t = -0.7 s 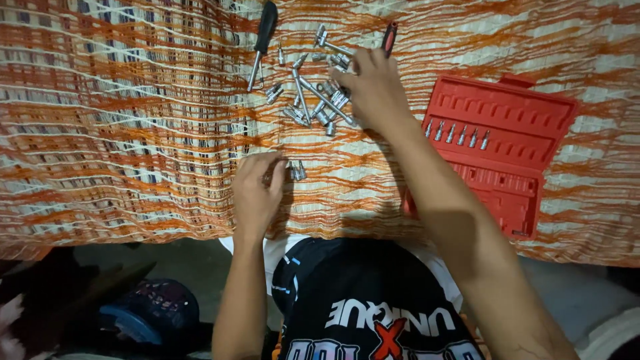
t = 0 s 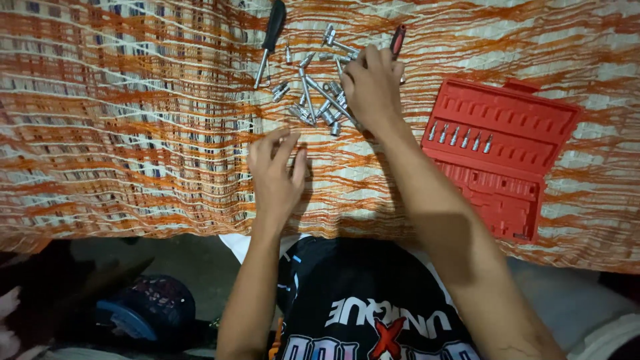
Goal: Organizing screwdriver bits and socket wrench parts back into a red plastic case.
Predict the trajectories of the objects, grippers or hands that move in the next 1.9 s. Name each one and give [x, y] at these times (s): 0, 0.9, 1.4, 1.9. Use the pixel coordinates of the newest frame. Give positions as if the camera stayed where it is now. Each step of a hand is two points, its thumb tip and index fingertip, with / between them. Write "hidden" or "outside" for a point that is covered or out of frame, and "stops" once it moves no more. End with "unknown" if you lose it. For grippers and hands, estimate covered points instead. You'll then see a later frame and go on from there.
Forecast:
small silver bit socket: hidden [332, 162] [314, 170] [310, 174]
left hand: [303, 153]/[298, 135] [289, 175]/[283, 156] [306, 187]/[304, 163] [299, 188]/[303, 157]
right hand: [340, 80]/[341, 74] [329, 170]/[335, 169] [310, 182]/[321, 181] [307, 188]/[319, 180]

